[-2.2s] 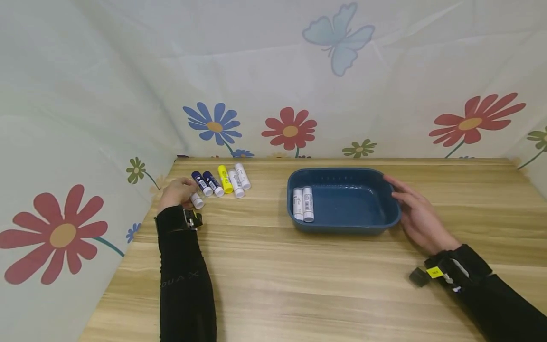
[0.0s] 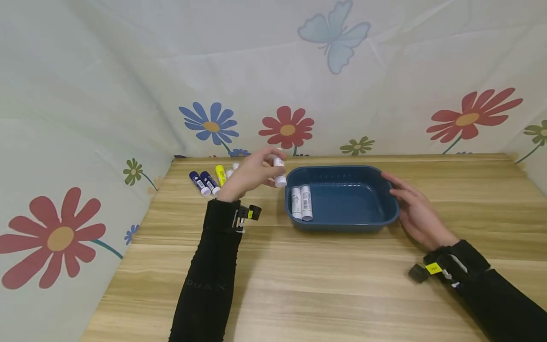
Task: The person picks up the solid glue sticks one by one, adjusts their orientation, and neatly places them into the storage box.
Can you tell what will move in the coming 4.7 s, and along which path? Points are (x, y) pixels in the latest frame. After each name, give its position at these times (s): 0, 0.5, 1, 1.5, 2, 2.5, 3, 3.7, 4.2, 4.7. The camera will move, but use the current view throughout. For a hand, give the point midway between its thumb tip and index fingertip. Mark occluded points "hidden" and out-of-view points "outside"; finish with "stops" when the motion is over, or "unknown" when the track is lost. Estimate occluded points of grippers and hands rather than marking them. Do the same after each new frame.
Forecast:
white glue stick: (279, 172) (303, 186) (316, 195) (323, 194) (324, 203) (325, 205) stops
left hand: (291, 166) (314, 184) (325, 192) (330, 189) (331, 197) (331, 200) (330, 203) (326, 204) (325, 202) (327, 199)

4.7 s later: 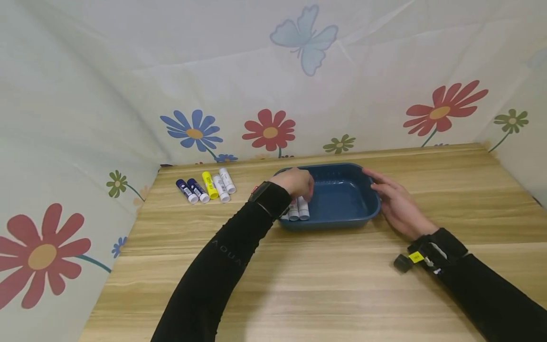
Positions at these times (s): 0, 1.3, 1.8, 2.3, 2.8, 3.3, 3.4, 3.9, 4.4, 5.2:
left hand: (312, 198) (305, 171) (292, 168) (252, 158) (222, 158) (210, 163) (208, 164) (197, 172) (196, 178) (195, 182)

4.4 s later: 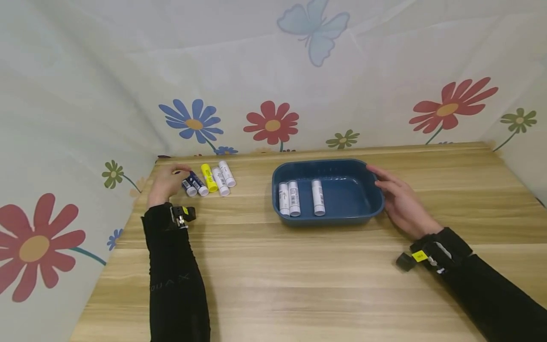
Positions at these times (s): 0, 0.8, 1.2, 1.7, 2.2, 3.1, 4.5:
navy blue glue stick: (188, 186) (187, 185) (187, 186) (185, 187) (182, 180) (211, 157) (264, 156)
left hand: (195, 170) (194, 174) (194, 179) (196, 183) (194, 174) (222, 156) (275, 156)

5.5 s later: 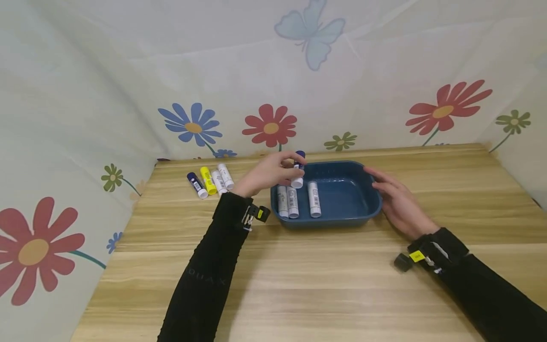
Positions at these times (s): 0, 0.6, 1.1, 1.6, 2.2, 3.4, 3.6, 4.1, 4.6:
white glue stick: (314, 199) (314, 199) (314, 199) (314, 199) (314, 199) (309, 208) (305, 211) (303, 202) (303, 202)
navy blue glue stick: (298, 169) (316, 179) (320, 185) (323, 185) (323, 188) (319, 204) (314, 206) (313, 204) (312, 199)
left hand: (308, 170) (328, 179) (332, 183) (336, 183) (336, 184) (326, 195) (321, 194) (321, 193) (324, 190)

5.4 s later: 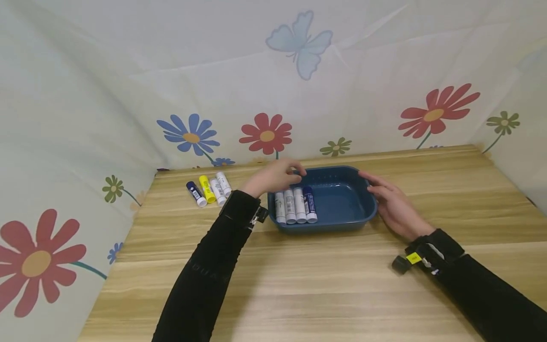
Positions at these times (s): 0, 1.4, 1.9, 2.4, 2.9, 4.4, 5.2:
left hand: (306, 177) (234, 159) (212, 161) (205, 165) (204, 171) (203, 180) (206, 188)

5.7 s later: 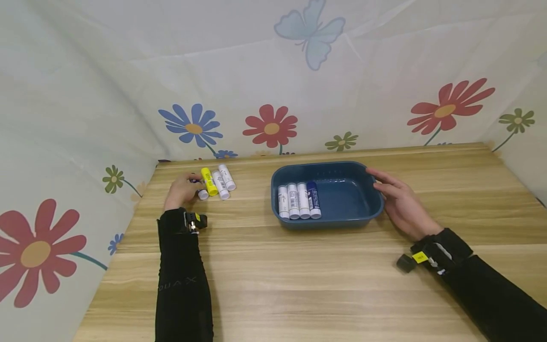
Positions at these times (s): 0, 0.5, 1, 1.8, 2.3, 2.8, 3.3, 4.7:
navy blue glue stick: (199, 189) (195, 190) (192, 190) (203, 168) (222, 168) (234, 166) (248, 169) (263, 169)
left hand: (209, 181) (205, 184) (201, 182) (214, 163) (233, 165) (246, 164) (260, 168) (275, 167)

